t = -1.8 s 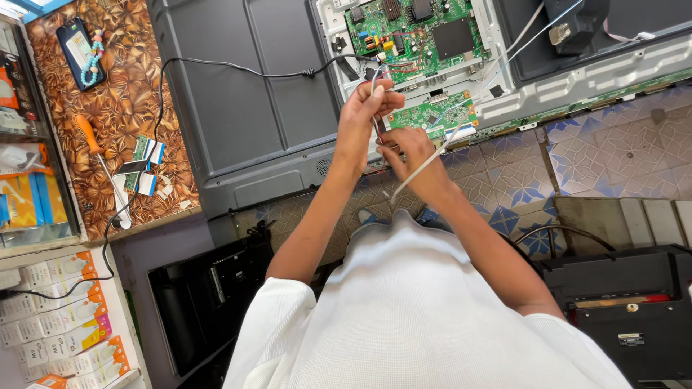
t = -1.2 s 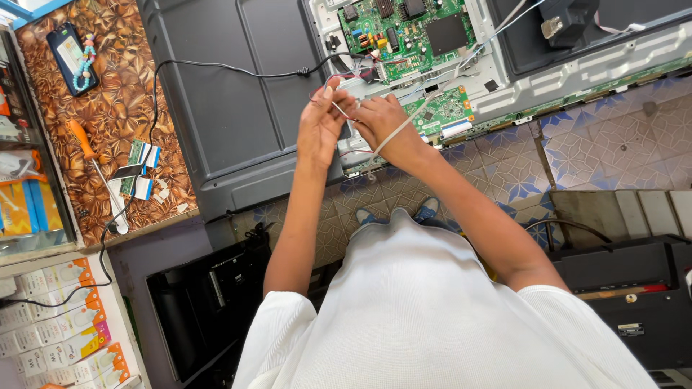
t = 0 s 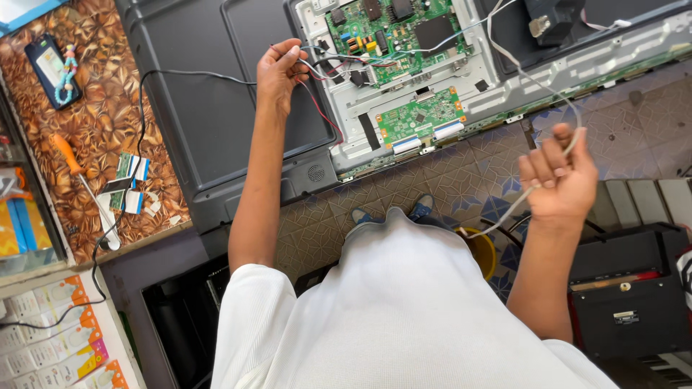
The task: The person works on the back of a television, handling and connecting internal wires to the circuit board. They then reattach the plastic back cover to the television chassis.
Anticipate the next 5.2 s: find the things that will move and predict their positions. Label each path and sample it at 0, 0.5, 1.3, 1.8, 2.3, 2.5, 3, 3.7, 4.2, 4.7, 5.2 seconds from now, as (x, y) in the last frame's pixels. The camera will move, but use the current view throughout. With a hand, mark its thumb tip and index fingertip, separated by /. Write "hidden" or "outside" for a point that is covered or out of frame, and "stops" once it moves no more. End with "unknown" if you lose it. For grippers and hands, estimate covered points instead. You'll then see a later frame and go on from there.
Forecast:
grey flat cable with white connector: (576, 117) (604, 108) (510, 121) (438, 137) (674, 124) (649, 132) (628, 110) (552, 131) (491, 144) (503, 146) (464, 163)
bunch of thin red, black and blue-white wires: (308, 65) (309, 50) (325, 63) (317, 63) stops
left hand: (299, 53)/(301, 46) (302, 30)/(302, 22) (331, 75)/(339, 93) (438, 161)/(454, 159) (463, 247)/(469, 255) (455, 224)/(448, 222) (436, 174)/(462, 185) (370, 170)/(402, 209) (412, 151)/(438, 148) (449, 154)/(440, 141) (452, 153)/(439, 146)
right hand: (583, 135)/(559, 138) (614, 146)/(585, 146) (514, 165)/(493, 166) (418, 218)/(419, 226) (616, 166)/(598, 163) (663, 163)/(643, 151) (561, 177)/(536, 160) (529, 162)/(508, 180) (523, 176)/(502, 175) (480, 190)/(471, 191) (504, 179)/(489, 177)

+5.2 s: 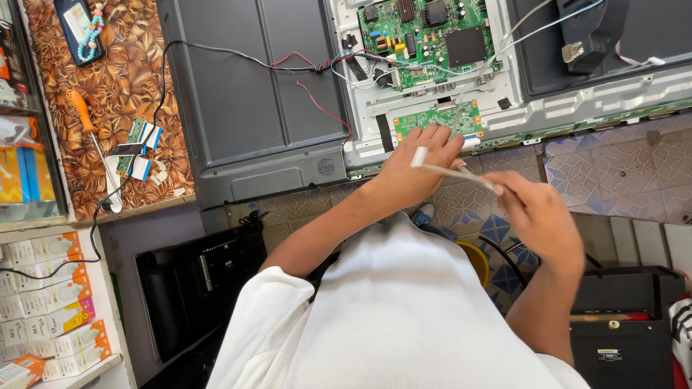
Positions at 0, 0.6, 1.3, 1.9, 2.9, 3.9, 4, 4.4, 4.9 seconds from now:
grey flat cable with white connector: (476, 178) (548, 193) (521, 209) (493, 211) (506, 196) (484, 193) (488, 201) (488, 189) (490, 112)
left hand: (466, 166)/(453, 158) (461, 148)/(452, 145) (473, 144)/(473, 152) (484, 144)/(487, 148) (487, 143)/(490, 146) (419, 180)/(426, 177) (410, 179)/(415, 172) (388, 186)/(397, 188) (438, 132)/(435, 152)
right hand: (513, 200)/(499, 195) outside/(675, 251) (581, 320)/(547, 296) (442, 218)/(429, 225) (481, 254)/(457, 257) (443, 208)/(440, 231) (431, 213)/(435, 235) (428, 205)/(421, 210) (490, 138)/(463, 148)

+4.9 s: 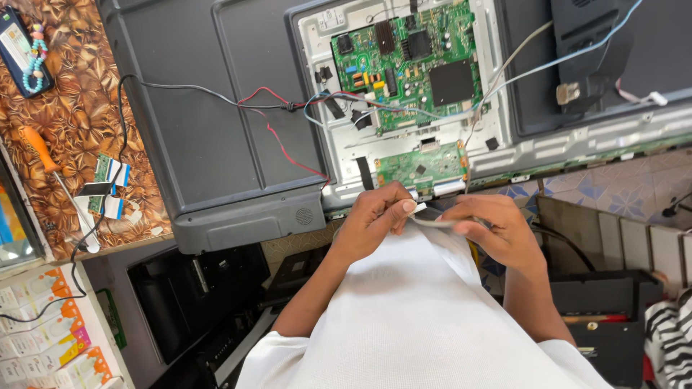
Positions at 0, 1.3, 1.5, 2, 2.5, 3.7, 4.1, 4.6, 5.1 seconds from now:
grey flat cable with white connector: (466, 190) (456, 195) stops
left hand: (412, 206)/(409, 224) (375, 180)/(380, 183) (379, 187)/(379, 181) (371, 189)/(372, 195) (365, 185)/(375, 202) (362, 179)/(371, 179) (368, 182)/(372, 179) (372, 185)/(375, 182) (367, 183)/(369, 184)
right hand: (464, 228)/(438, 226) (388, 178)/(386, 175) (391, 179)/(385, 176) (388, 187)/(379, 177) (387, 183)/(375, 176) (376, 179)/(376, 183) (377, 180)/(377, 185) (383, 182)/(383, 188) (383, 184)/(379, 182)

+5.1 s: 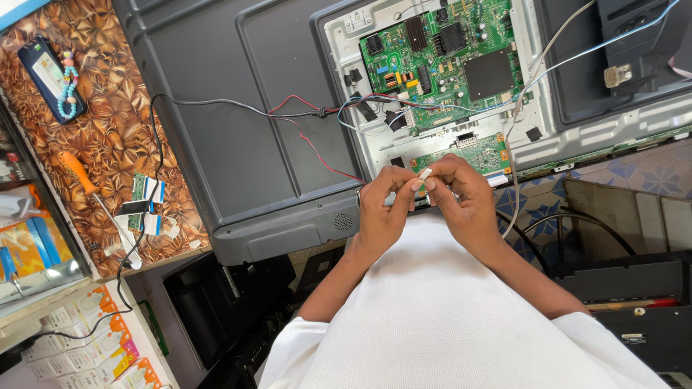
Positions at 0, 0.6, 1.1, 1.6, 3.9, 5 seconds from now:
grey flat cable with white connector: (517, 197) (528, 200) (530, 200) (529, 198) outside outside
left hand: (417, 186)/(419, 186) (417, 192)/(418, 188) (409, 190)/(417, 192) (408, 192)/(418, 188) outside outside
right hand: (433, 185)/(428, 183) (428, 191)/(425, 188) (425, 191)/(420, 190) (433, 191)/(428, 185) outside outside

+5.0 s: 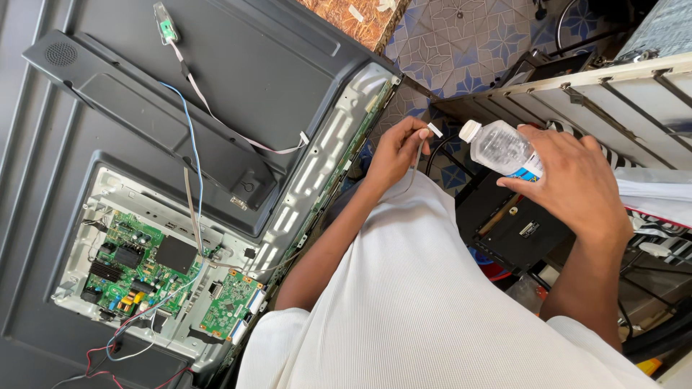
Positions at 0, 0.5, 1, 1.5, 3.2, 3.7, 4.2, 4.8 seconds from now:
grey flat cable with white connector: (362, 214) (355, 219) (354, 221) (355, 222) (322, 245) (312, 271) (302, 351) outside
clear plastic bottle with white cap: (506, 151) (499, 158) (498, 163) (499, 167) outside hidden hidden hidden
left hand: (427, 136)/(431, 144) (437, 139)/(438, 148) (439, 143)/(440, 151) (437, 143)/(438, 152) (414, 168)/(417, 176) (388, 212)/(397, 212) (371, 369)/(388, 358) outside
right hand: (503, 188)/(524, 137) (499, 195)/(518, 146) (496, 200)/(515, 153) (498, 203)/(516, 160) outside unknown

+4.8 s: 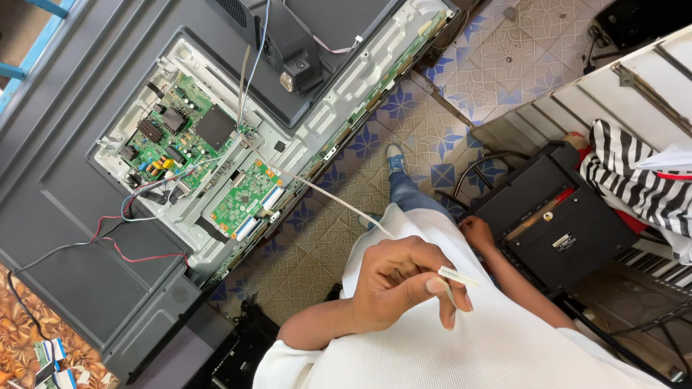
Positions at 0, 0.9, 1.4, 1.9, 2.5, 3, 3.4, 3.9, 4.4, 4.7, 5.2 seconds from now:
grey flat cable with white connector: (357, 211) (350, 225) (346, 226) (340, 229) (337, 244) (342, 237) (346, 229) (342, 238) (347, 238) (334, 245) (337, 245)
left hand: (439, 288)/(454, 287) (435, 320)/(447, 311) (430, 323)/(443, 315) (428, 328)/(441, 320) (454, 335)/(450, 325) (456, 352)/(451, 332) (466, 346)/(459, 329) (464, 325)/(452, 314) (467, 333)/(461, 317) (460, 330)/(458, 318) (443, 330)/(454, 323)

